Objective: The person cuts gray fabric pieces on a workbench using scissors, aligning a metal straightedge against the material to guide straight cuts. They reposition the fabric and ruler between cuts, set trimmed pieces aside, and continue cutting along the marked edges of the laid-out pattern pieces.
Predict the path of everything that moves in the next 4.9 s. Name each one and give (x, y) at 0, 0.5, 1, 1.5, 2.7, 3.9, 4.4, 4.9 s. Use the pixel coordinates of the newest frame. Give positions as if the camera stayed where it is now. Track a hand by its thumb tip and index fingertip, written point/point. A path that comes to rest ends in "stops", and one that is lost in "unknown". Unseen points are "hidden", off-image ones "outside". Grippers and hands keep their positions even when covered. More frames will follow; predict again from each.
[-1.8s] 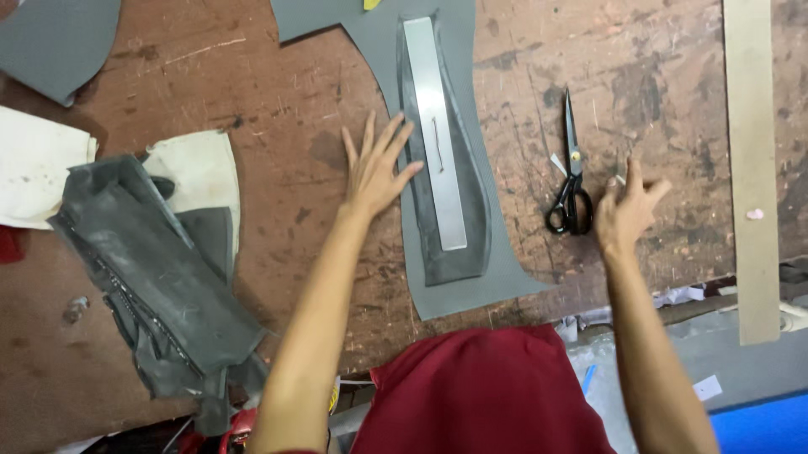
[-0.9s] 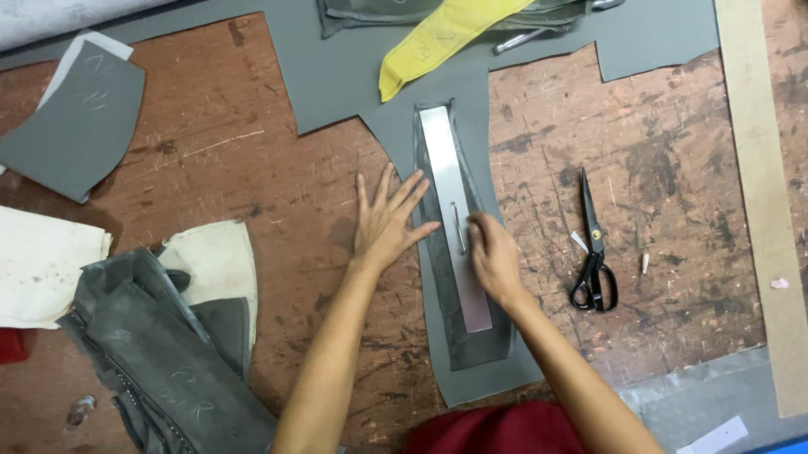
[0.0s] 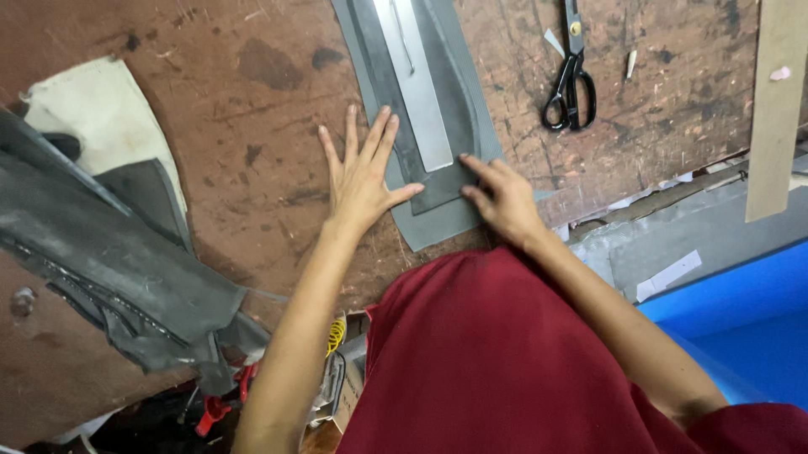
black-handled tailor's scissors: (573, 44) (573, 44) (573, 44) (573, 44) (573, 44) (573, 44) (571, 51) (587, 88)
metal straightedge with handle: (407, 44) (407, 44) (407, 44) (398, 28) (394, 34) (406, 101) stops
left hand: (422, 192)/(392, 111) (421, 190)/(392, 122) (424, 202)/(395, 134) (415, 175)/(391, 123) (404, 122)/(374, 39) (417, 204)/(392, 126) (430, 193)/(468, 147) (429, 201)/(469, 164)
right hand: (470, 186)/(470, 150) (559, 112)/(596, 66) (480, 148)/(479, 112) (399, 67)/(415, 50) (399, 47)/(402, 36) (531, 148)/(532, 127) (544, 97)/(577, 72) (569, 108)/(569, 115)

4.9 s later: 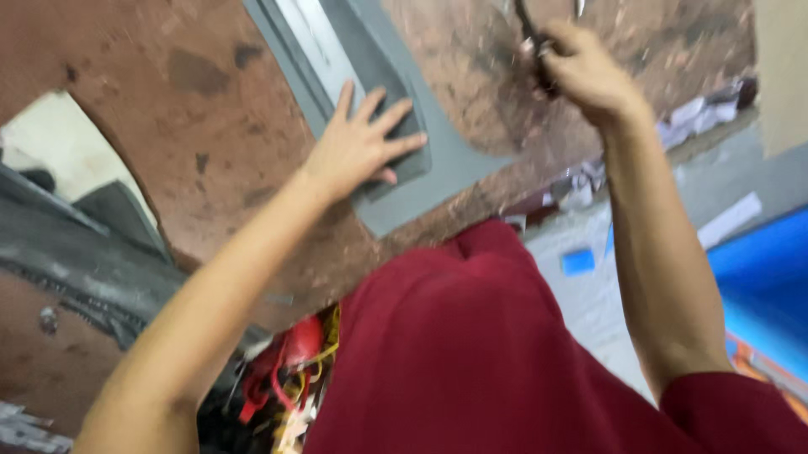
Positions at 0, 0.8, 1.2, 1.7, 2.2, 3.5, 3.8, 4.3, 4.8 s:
black-handled tailor's scissors: (532, 32) (460, 250) (458, 244) (457, 233) (455, 221) (455, 184) (455, 171) (458, 163) (453, 135)
left hand: (392, 183)/(425, 139) (396, 181)/(431, 134) (396, 182)/(430, 135) (397, 180)/(432, 133) (399, 181)/(432, 133) (401, 173)/(416, 88) stops
right hand: (525, 58)/(530, 66) (471, 308)/(460, 294) (466, 300)/(457, 285) (465, 287)/(457, 273) (464, 274)/(456, 259) (473, 236)/(466, 226) (480, 225)/(472, 215) (487, 220)/(479, 207) (490, 194)/(483, 183)

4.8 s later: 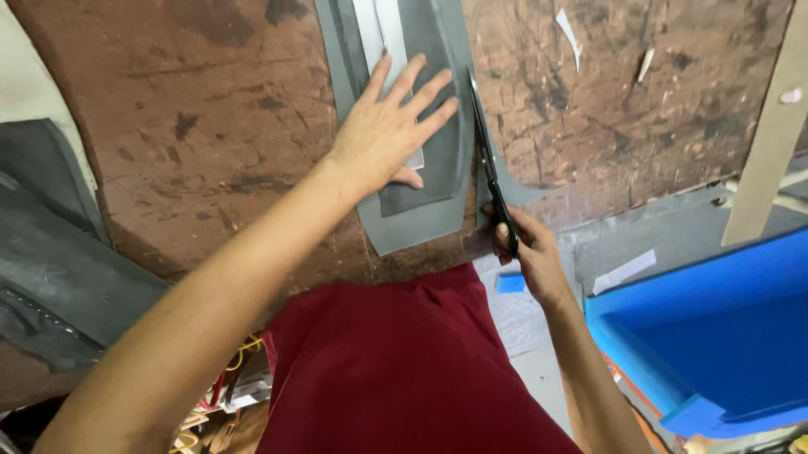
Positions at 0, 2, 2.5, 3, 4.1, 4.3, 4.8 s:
black-handled tailor's scissors: (487, 164) (493, 127) (490, 114) (483, 86) (473, 27) (469, 5) outside
right hand: (498, 228)/(488, 212) (506, 188)/(496, 173) (500, 172)/(490, 162) (494, 149)/(482, 140) (478, 90)/(470, 91) (476, 80)/(468, 79) (451, 56)/(444, 59)

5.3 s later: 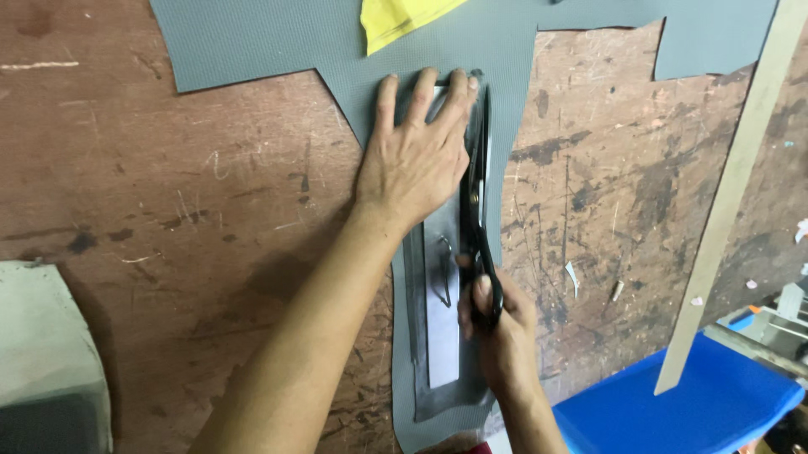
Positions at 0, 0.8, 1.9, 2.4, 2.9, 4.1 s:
black-handled tailor's scissors: (480, 204) (478, 180) (554, 78) (533, 67) (386, 56) (546, 59)
left hand: (462, 147)/(464, 81) (466, 145)/(468, 80) (455, 155)/(453, 97) (456, 152)/(453, 96) (456, 152)/(450, 95) (481, 188)/(470, 116)
right hand: (481, 280)/(459, 265) (473, 252)/(450, 241) (666, 88)/(611, 81) (635, 70)/(587, 62) (490, 62)/(436, 53) (631, 71)/(596, 50)

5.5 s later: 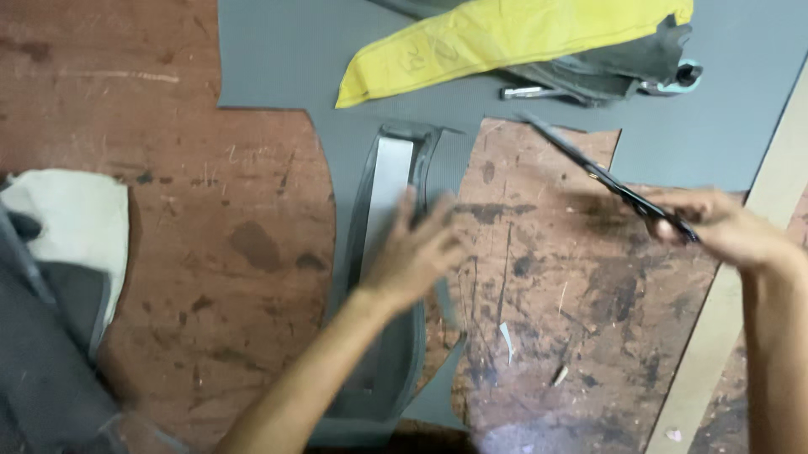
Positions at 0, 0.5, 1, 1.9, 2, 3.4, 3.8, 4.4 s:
black-handled tailor's scissors: (606, 179) (581, 319) (419, 258) (456, 198) (460, 214) (480, 304) (468, 288) (481, 334)
long dark gray pattern piece: (401, 322) (401, 322) (401, 322) (401, 322) (401, 322) (400, 292) (401, 289) (405, 306)
gray fabric panel: (341, 271) (341, 271) (341, 271) (341, 271) (341, 271) (333, 302) stops
thin curved gray fabric strip: (446, 303) (443, 300) (454, 209) (480, 161) (482, 199) (182, 300) stops
left hand: (450, 253)/(463, 245) (455, 181)/(477, 155) (540, 32)/(541, 31) (532, 35)/(555, 4) (498, 54)/(531, 25) (403, 165)/(419, 130) (407, 162)/(422, 127) (325, 228)/(320, 199)
right hand: (647, 237)/(628, 217) (605, 382)/(562, 363) (426, 322)/(417, 306) (437, 253)/(456, 234) (445, 275)/(464, 252) (475, 360)/(481, 337) (462, 345)/(475, 321) (471, 381)/(489, 358)

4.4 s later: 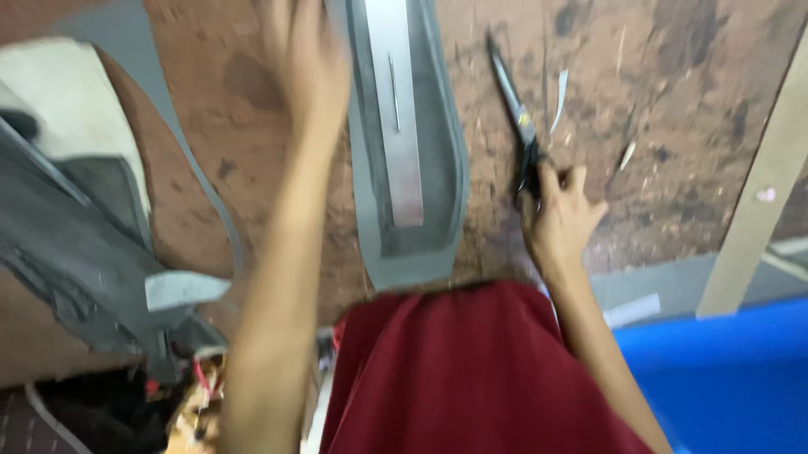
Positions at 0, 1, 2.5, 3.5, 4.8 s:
metal straightedge with handle: (394, 92) (394, 92) (407, 82) (413, 111) (413, 111)
gray fabric panel: (360, 139) (372, 153) (368, 180) stops
left hand: (321, 57)/(304, 13) (371, 245)/(360, 238) (380, 139)/(377, 83) (385, 152)/(372, 79) (378, 286)/(375, 274)
right hand: (523, 193)/(540, 163) (456, 217)/(472, 222) (400, 116)/(413, 109) (432, 202)/(436, 166) (535, 172)/(549, 153)

